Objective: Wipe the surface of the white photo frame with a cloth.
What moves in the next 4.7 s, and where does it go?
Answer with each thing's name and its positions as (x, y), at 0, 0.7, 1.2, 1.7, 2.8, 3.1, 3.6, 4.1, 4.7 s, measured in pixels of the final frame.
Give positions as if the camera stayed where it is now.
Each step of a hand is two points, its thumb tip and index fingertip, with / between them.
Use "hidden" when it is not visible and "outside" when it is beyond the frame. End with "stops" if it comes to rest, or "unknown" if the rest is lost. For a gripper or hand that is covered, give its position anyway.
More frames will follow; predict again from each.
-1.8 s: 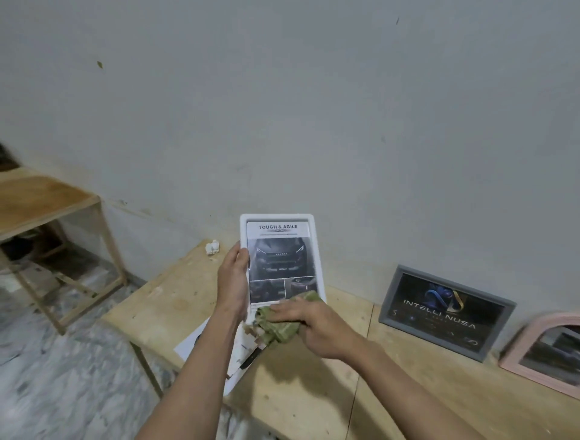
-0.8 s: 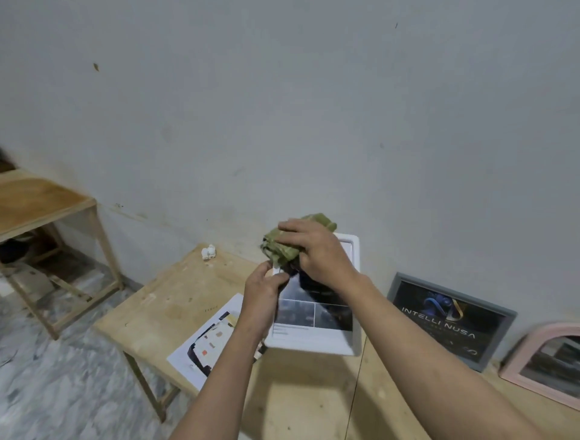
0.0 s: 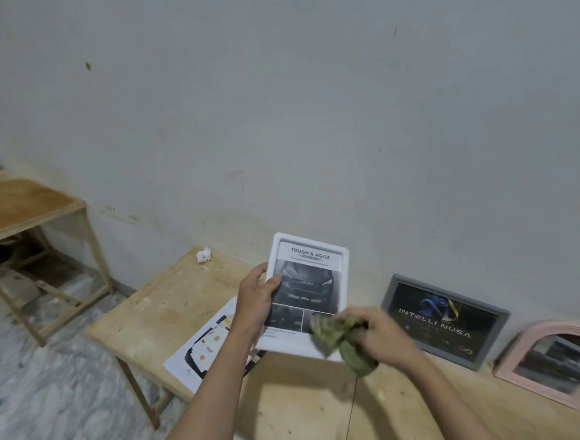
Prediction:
white photo frame: (304, 295) (296, 297) (289, 291) (306, 299) (298, 297) (292, 303) (298, 297) (289, 306) (268, 304)
green cloth: (343, 339) (298, 353) (315, 313) (307, 298) (280, 303) (282, 364) (265, 307) (276, 348) (304, 272)
left hand: (280, 273)/(282, 264) (263, 283)/(272, 284) (260, 276)/(265, 268) (276, 281)/(285, 274) (257, 281)/(284, 284) (259, 286)/(271, 277) (247, 261)/(273, 272) (257, 274)/(268, 279) (229, 276)/(243, 277)
right hand: (350, 335)/(330, 328) (308, 349)/(283, 349) (333, 323)/(313, 306) (324, 309)/(300, 286) (287, 324)/(259, 292) (302, 354)/(267, 352) (266, 316)/(239, 289) (295, 340)/(260, 335) (331, 279)/(300, 267)

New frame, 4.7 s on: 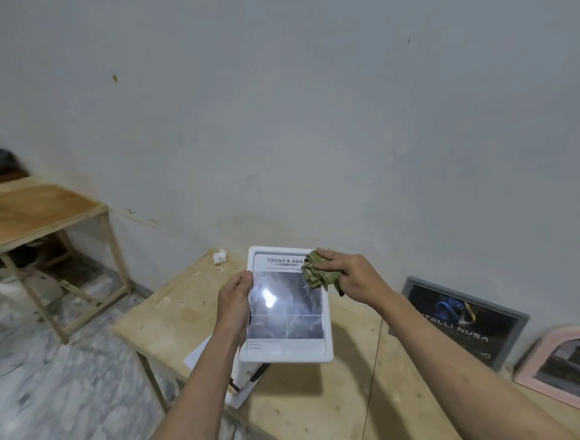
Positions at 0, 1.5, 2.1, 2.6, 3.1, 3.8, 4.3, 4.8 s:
white photo frame: (287, 302) (315, 308) (327, 306) (325, 297) (329, 296) (382, 324) outside outside
green cloth: (321, 271) (323, 297) (335, 340) (372, 276) (364, 300) (385, 308) (409, 316) hidden
left hand: (249, 274)/(263, 276) (277, 283)/(281, 278) (298, 282)/(302, 288) (301, 279)/(308, 283) (307, 276)/(312, 278) (359, 301)/(368, 298) (539, 380)/(549, 379) outside
right hand: (348, 278)/(318, 266) (340, 305)/(316, 279) (337, 355)/(319, 334) (367, 284)/(361, 282) (350, 316)/(347, 303) (416, 327)/(409, 320) outside outside

